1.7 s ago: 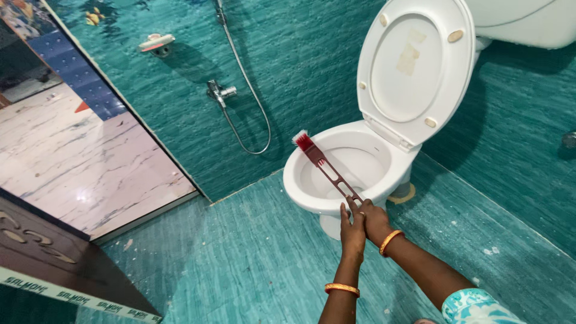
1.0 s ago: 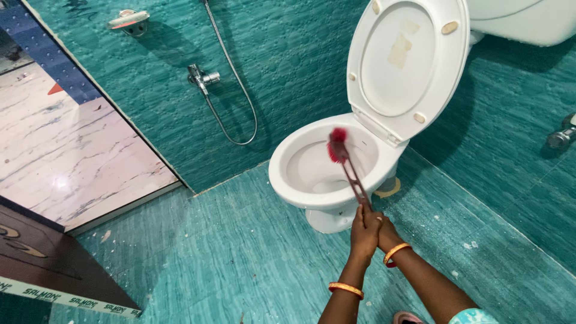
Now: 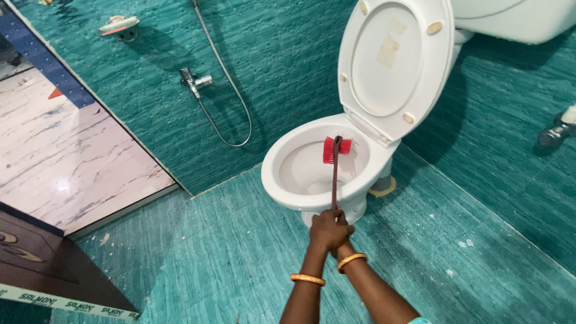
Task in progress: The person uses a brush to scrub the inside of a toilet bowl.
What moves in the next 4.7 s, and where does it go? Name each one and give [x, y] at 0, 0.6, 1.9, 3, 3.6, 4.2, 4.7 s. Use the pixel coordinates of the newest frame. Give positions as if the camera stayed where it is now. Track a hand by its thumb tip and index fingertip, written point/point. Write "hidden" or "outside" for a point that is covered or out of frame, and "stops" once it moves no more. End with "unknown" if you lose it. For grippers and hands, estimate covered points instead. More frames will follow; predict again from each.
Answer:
red toilet brush with maroon handle: [335, 175] [316, 182] [316, 195] [356, 145] [384, 158] [359, 138] [393, 186]
left hand: [349, 229]/[339, 211] [364, 230]/[338, 213] [373, 233]/[355, 224] [381, 215]/[372, 201] [420, 229]/[414, 212] [384, 203]/[378, 191] [439, 270]/[425, 223]
right hand: [338, 209]/[327, 208] [336, 222]/[331, 215] [360, 240]/[348, 222] [381, 194]/[377, 173] [421, 214]/[414, 182] [389, 173]/[387, 160] [433, 255]/[429, 222]

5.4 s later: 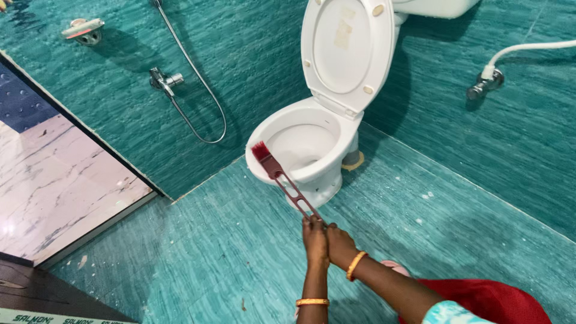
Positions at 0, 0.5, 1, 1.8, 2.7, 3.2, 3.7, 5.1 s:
red toilet brush with maroon handle: [284, 182] [323, 172] [369, 152] [292, 182] [308, 189] [286, 173] [283, 152] [340, 178]
left hand: [318, 216]/[320, 216] [371, 208]/[360, 201] [393, 208]/[383, 199] [338, 215]/[331, 211] [366, 211]/[353, 195] [341, 202]/[328, 189] [322, 194]/[316, 185] [371, 206]/[357, 195]
right hand: [322, 238]/[328, 230] [373, 224]/[371, 212] [409, 199]/[402, 177] [340, 232]/[337, 219] [378, 216]/[352, 198] [335, 203]/[320, 184] [319, 187]/[308, 167] [390, 222]/[376, 196]

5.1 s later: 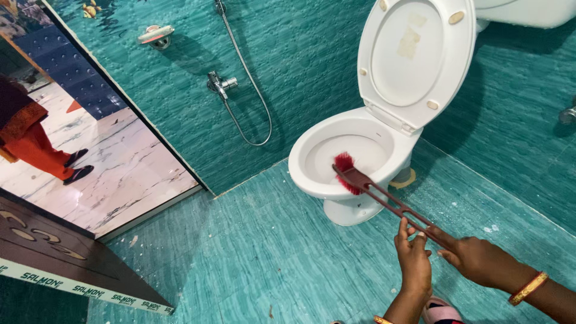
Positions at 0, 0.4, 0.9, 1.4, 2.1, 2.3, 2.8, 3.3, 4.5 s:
red toilet brush with maroon handle: [385, 198] [383, 199] [418, 163] [411, 200] [430, 160] [419, 156] [417, 155] [416, 154] [378, 135]
left hand: [420, 235]/[404, 220] [424, 238]/[411, 222] [431, 241]/[422, 224] [435, 248]/[424, 228] [439, 248]/[432, 230] [434, 247]/[427, 230] [434, 247]/[426, 230] [433, 245]/[426, 228] [421, 242]/[413, 223]
right hand: [441, 257]/[427, 224] [443, 254]/[432, 228] [467, 214]/[460, 188] [467, 264]/[458, 233] [478, 214]/[472, 185] [459, 206]/[457, 183] [456, 206]/[455, 184] [455, 203]/[453, 182] [400, 172]/[399, 157]

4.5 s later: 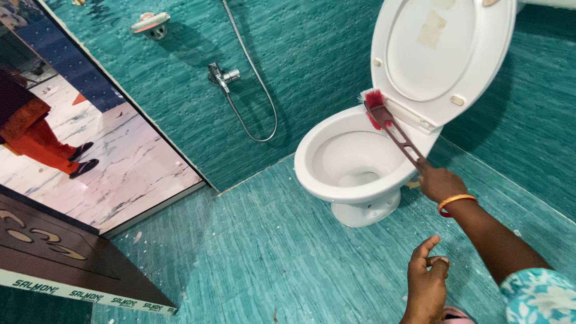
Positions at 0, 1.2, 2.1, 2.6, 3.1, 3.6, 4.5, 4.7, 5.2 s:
red toilet brush with maroon handle: [396, 134] [338, 171] [369, 186] [353, 171] [356, 171] [354, 171] [371, 183] [364, 177] [349, 175]
left hand: [445, 261]/[436, 238] [388, 239]/[367, 223] [392, 245]/[394, 231] [381, 242]/[381, 228] [377, 244]/[373, 229] [373, 238]/[368, 225] [371, 245]/[369, 228] [372, 240]/[372, 225] [375, 244]/[376, 229]
right hand: [420, 176]/[419, 159] [362, 212]/[361, 197] [422, 214]/[411, 205] [367, 210]/[364, 198] [397, 203]/[389, 191] [353, 212]/[355, 200] [430, 192]/[415, 181] [426, 189]/[409, 177] [376, 206]/[367, 196]

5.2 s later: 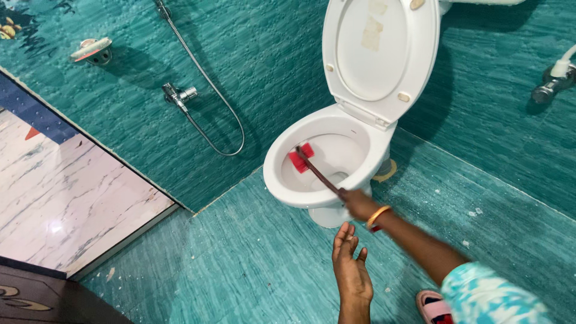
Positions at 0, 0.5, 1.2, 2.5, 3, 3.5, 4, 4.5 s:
red toilet brush with maroon handle: [318, 175] [324, 173] [331, 176] [333, 176] [345, 164] [343, 151] [341, 128] [347, 171]
left hand: [348, 239]/[347, 224] [350, 237]/[351, 222] [351, 240]/[354, 228] [360, 239]/[358, 225] [356, 243]/[354, 228] [360, 245]/[359, 234] [358, 245]/[357, 232] [355, 247]/[356, 236]
right hand: [347, 201]/[338, 193] [352, 192]/[346, 188] [370, 176]/[358, 175] [335, 187]/[342, 173] [365, 160]/[364, 155] [370, 133]/[371, 137] [368, 116]/[369, 117] [374, 166]/[375, 165]

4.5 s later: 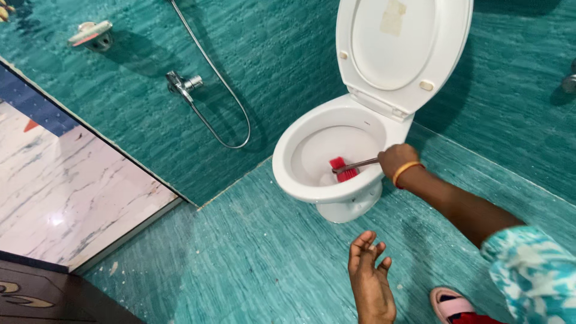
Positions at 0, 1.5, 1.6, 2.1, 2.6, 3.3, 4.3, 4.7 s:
red toilet brush with maroon handle: [356, 166] [326, 174] [327, 171] [351, 154] [327, 177] [322, 170] [329, 168] [333, 175]
left hand: [370, 247]/[370, 235] [368, 235]/[366, 223] [366, 233]/[361, 218] [382, 213]/[370, 195] [382, 208]/[363, 195] [357, 213]/[350, 201] [349, 207]/[348, 181] [353, 202]/[344, 183]
right hand: [385, 161]/[386, 160] [355, 213]/[351, 189] [358, 212]/[353, 190] [364, 188]/[363, 184] [370, 188]/[360, 182] [344, 203]/[342, 192] [357, 155]/[356, 155] [338, 178]/[344, 172]

